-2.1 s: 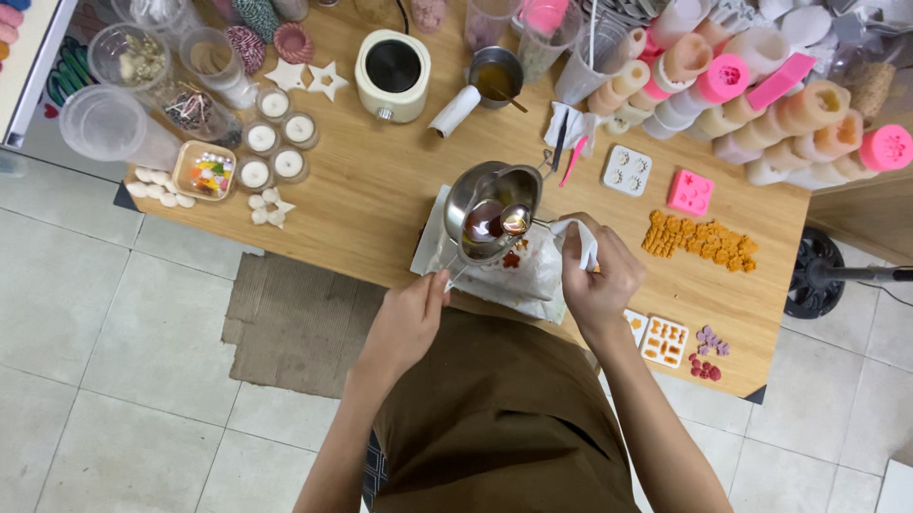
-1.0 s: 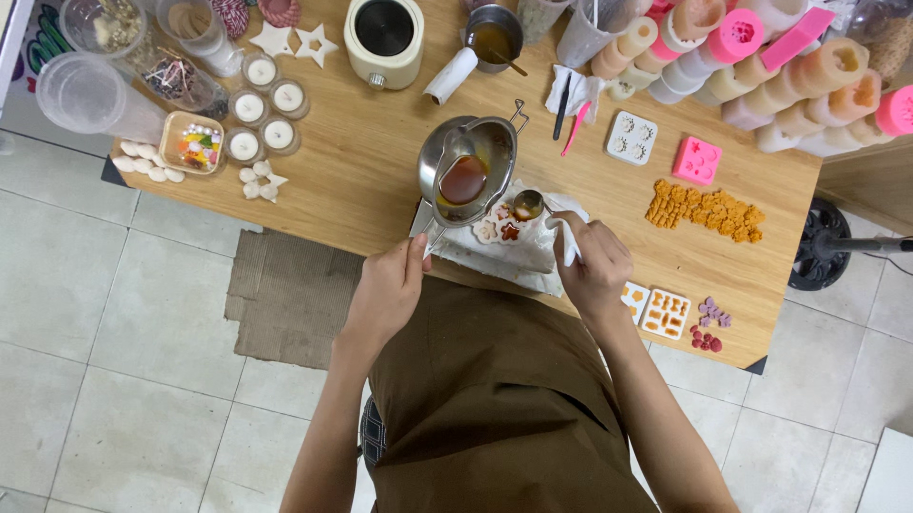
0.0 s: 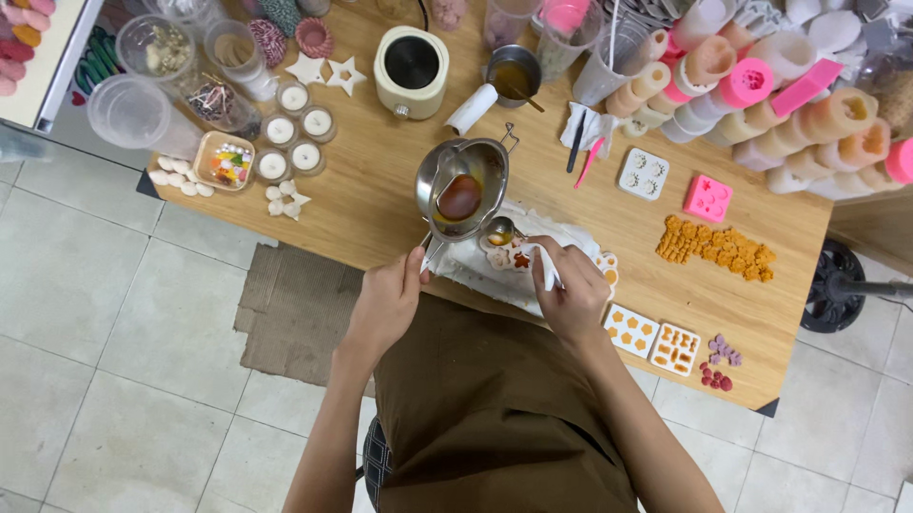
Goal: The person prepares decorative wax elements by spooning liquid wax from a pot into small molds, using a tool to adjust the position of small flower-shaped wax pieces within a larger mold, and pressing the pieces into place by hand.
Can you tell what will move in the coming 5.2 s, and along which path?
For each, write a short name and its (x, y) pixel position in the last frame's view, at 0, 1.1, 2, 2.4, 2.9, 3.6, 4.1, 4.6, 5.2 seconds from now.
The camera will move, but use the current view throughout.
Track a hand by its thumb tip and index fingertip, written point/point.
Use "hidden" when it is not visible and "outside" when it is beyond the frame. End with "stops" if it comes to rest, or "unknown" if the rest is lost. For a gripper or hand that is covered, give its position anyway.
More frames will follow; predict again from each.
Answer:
steel melting pot with wire handle: (462, 187) (455, 179) (457, 179) (457, 179) (459, 181) (482, 188) stops
small metal spoon: (506, 232) (493, 234) (492, 233) (491, 234) (497, 233) (493, 181) stops
crumpled white tissue: (545, 264) (521, 288) (509, 297) (509, 300) (523, 294) (519, 222) (543, 207) (537, 209) (535, 207)
left hand: (418, 249)/(419, 280) (412, 247)/(416, 273) (414, 247)/(419, 275) (414, 246)/(419, 275) (415, 246)/(419, 276) (434, 254)/(434, 284) stops
right hand: (536, 252)/(534, 238) (528, 272)/(508, 258) (519, 285)/(498, 266) (515, 283)/(498, 270) (533, 276)/(512, 265) (514, 214)/(508, 193) (534, 196)/(534, 180) (529, 200)/(527, 179) (527, 200)/(526, 180)

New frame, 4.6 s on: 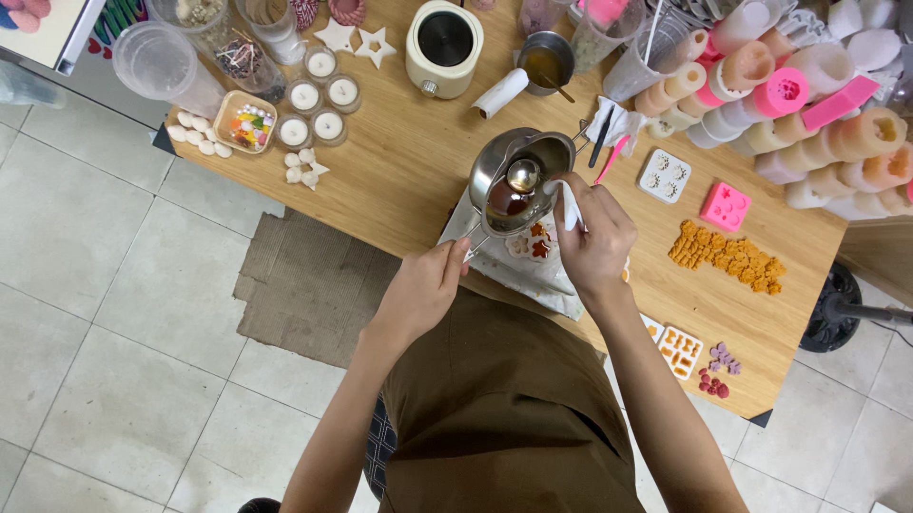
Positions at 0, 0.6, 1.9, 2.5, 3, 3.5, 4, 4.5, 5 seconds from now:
steel melting pot with wire handle: (519, 180) (515, 178) (491, 170) (490, 170) (492, 169) (492, 168) (492, 169) (495, 170) (508, 174)
small metal spoon: (529, 177) (528, 178) (539, 215) (539, 214) (540, 215) (539, 215) (540, 215) (546, 210) (526, 161)
crumpled white tissue: (569, 205) (568, 204) (569, 253) (563, 265) (558, 274) (551, 279) (553, 278) (576, 262) (572, 190)
folded white tissue: (468, 254) (466, 252) (448, 246) (447, 247) (448, 245) (449, 244) (449, 244) (451, 245) (460, 249)
left hand: (465, 241)/(459, 273) (463, 240)/(458, 274) (442, 231)/(440, 260) (443, 230)/(442, 255) (443, 230)/(442, 258) (445, 229)/(443, 259) (444, 229)/(443, 256) (446, 229)/(444, 260) (455, 236)/(449, 267)
right hand: (562, 196)/(563, 174) (559, 196)/(561, 176) (563, 240)/(563, 227) (557, 247)/(556, 232) (562, 260)/(551, 242) (558, 265)/(544, 245) (555, 261)/(546, 245) (564, 243)/(566, 234) (562, 179)/(560, 165)

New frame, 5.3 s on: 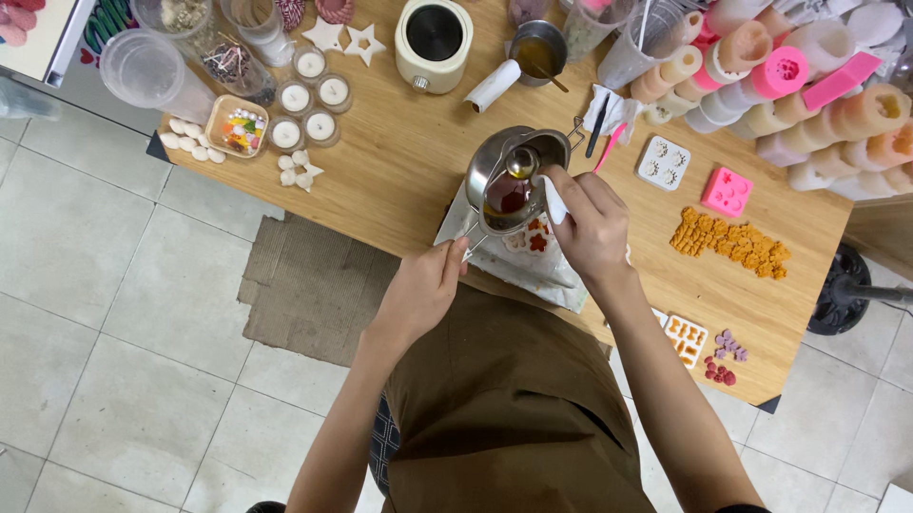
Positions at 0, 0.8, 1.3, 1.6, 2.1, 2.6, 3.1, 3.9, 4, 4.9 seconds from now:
steel melting pot with wire handle: (515, 178) (519, 181) (502, 176) (501, 174) (501, 175) (500, 175) (503, 179) (519, 181) (518, 181) (492, 173)
small metal spoon: (526, 165) (527, 181) (539, 226) (542, 236) (542, 237) (538, 237) (541, 203) (528, 176) (527, 178) (534, 233)
crumpled white tissue: (553, 200) (581, 186) (601, 237) (587, 263) (564, 292) (555, 300) (599, 240) (566, 198) (570, 196) (569, 271)
folded white tissue: (466, 254) (468, 254) (455, 253) (454, 251) (454, 251) (454, 252) (455, 255) (466, 257) (465, 257) (446, 250)
left hand: (461, 240)/(457, 270) (464, 240)/(460, 272) (451, 238)/(449, 270) (450, 235)/(448, 268) (450, 238)/(448, 268) (449, 236)/(447, 268) (452, 240)/(448, 270) (463, 243)/(458, 271) (463, 243)/(458, 271) (442, 234)/(441, 263)
right hand: (546, 187)/(549, 167) (571, 180)/(575, 164) (591, 226)/(588, 216) (578, 249)/(579, 238) (559, 276)/(558, 262) (560, 283)/(551, 267) (589, 222)/(587, 210) (559, 191)/(562, 172) (560, 189)/(565, 170) (561, 257)/(561, 243)

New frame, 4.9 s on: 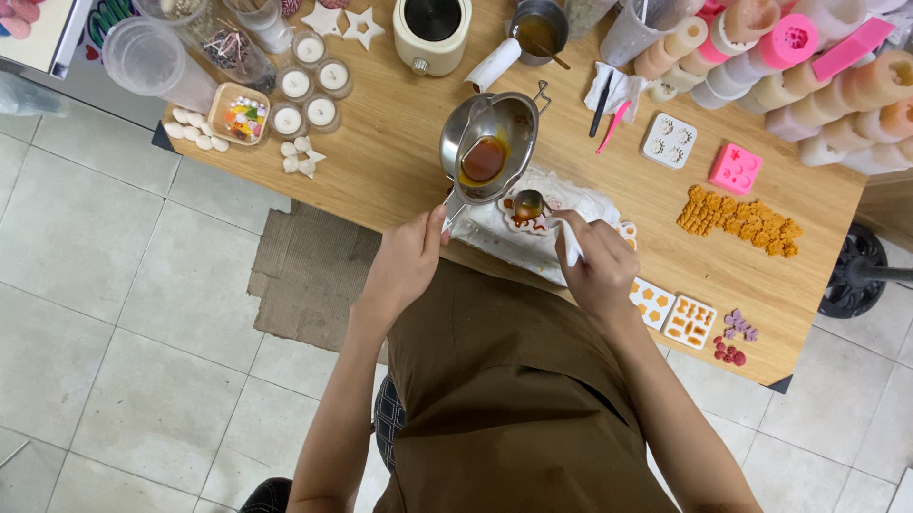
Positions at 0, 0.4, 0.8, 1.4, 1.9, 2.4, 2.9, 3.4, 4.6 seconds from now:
steel melting pot with wire handle: (488, 145) (486, 148) (490, 147) (482, 119) (439, 22) outside outside outside (428, 5)
small metal spoon: (534, 205) (533, 209) (538, 194) (477, 155) (426, 101) (404, 16) (419, 27) (403, 30) (403, 30)
crumpled white tissue: (569, 241) (556, 253) (610, 210) (543, 137) (627, 143) (636, 203) (547, 177) stops
folded white tissue: (445, 225) (446, 226) (446, 228) (440, 226) (402, 152) (399, 80) (398, 89) (391, 91) (411, 187)
pink craft tool: (613, 127) (613, 127) (613, 127) (613, 127) (613, 127) (613, 127) (613, 127) (630, 124) (571, 201)
left hand: (440, 209)/(441, 240) (440, 209)/(441, 242) (441, 211)/(442, 247) (426, 206)/(445, 243) (388, 135)/(411, 169) (382, 61)/(407, 93) (379, 63)/(405, 95) (386, 87)/(382, 80) (422, 198)/(411, 179)
right hand: (561, 226)/(560, 212) (553, 238)/(549, 223) (597, 196)/(592, 185) (522, 135)/(553, 77) (625, 140)/(636, 127) (638, 202)/(646, 198) (614, 138)/(627, 142) (610, 149)/(631, 138) (568, 212)/(572, 209)

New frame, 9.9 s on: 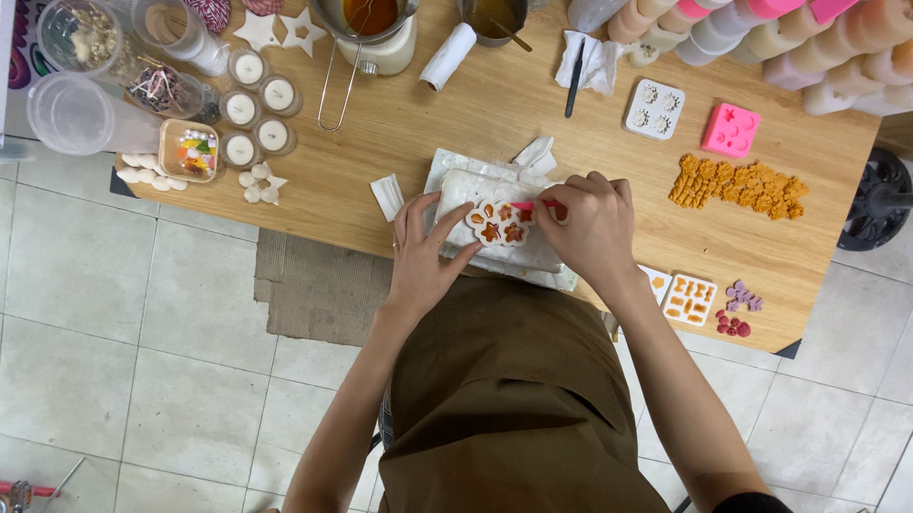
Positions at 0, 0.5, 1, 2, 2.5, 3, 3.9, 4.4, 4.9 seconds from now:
pink craft tool: (534, 205) (531, 206) (532, 207) (528, 209) (526, 211) (555, 194) (618, 106) (608, 93) (608, 93)
left hand: (479, 246)/(470, 206) (480, 247)/(471, 207) (480, 248)/(471, 207) (481, 247)/(473, 207) (480, 247)/(472, 207) (482, 250)/(473, 209) (479, 238)/(447, 187) (481, 244)/(461, 193) (485, 244)/(479, 207)
right hand: (541, 205)/(545, 205) (540, 206)/(542, 205) (539, 208)/(544, 205) (538, 208)/(542, 207) (534, 208)/(540, 208) (561, 198)/(554, 197) (612, 125)/(606, 117) (597, 124)/(628, 94) (521, 257)/(520, 184)

